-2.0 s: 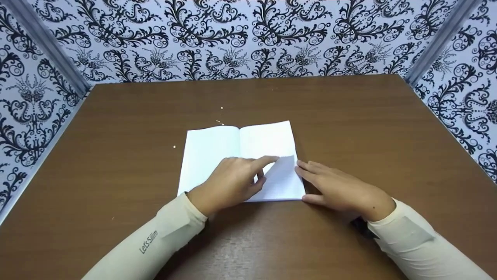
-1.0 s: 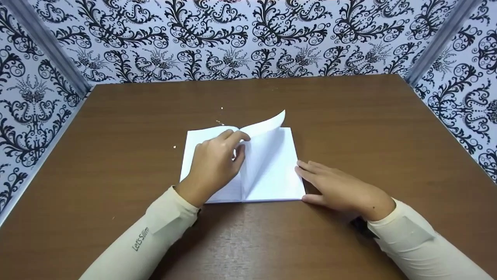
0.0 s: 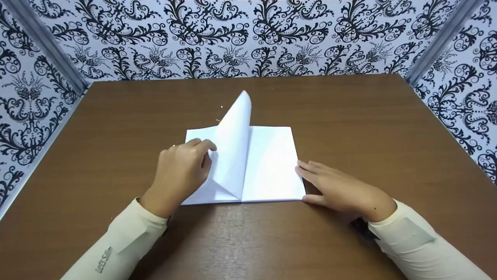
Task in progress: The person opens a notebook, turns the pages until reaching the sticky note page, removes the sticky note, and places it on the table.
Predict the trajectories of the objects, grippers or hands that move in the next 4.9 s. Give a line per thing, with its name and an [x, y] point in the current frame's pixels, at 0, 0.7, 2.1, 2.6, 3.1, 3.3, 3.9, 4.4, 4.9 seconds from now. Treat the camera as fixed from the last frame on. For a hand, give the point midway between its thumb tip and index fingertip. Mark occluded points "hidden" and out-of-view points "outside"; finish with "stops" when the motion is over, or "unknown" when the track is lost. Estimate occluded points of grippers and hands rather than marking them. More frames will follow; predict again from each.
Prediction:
left hand: [208, 154] [195, 170] [194, 182] [217, 174] [252, 171] [262, 178] [264, 188] [263, 187] [259, 186]

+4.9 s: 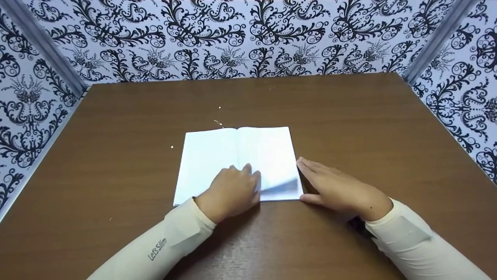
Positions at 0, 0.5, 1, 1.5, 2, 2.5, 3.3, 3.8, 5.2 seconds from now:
left hand: [256, 186] [260, 178] [264, 155] [248, 138] [223, 140] [203, 158] [193, 177] [195, 179] [246, 178]

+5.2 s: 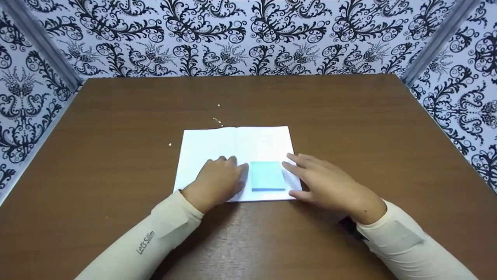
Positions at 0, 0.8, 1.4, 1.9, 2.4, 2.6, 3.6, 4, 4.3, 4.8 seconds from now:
blue sticky note: [267, 176] [260, 177] [261, 172] [261, 166] [264, 161] [266, 159] [274, 149] [277, 141] [281, 133] [304, 129]
right hand: [288, 180] [262, 186] [264, 180] [271, 174] [276, 166] [279, 163] [286, 152] [287, 147] [290, 137] [313, 133]

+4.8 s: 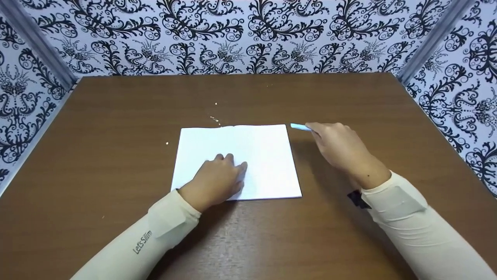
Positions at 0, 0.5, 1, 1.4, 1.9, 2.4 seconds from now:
blue sticky note: [302, 128] [307, 138] [308, 145] [309, 148] [310, 150] [310, 155]
right hand: [310, 131] [315, 141] [313, 153] [317, 159] [318, 162] [308, 161]

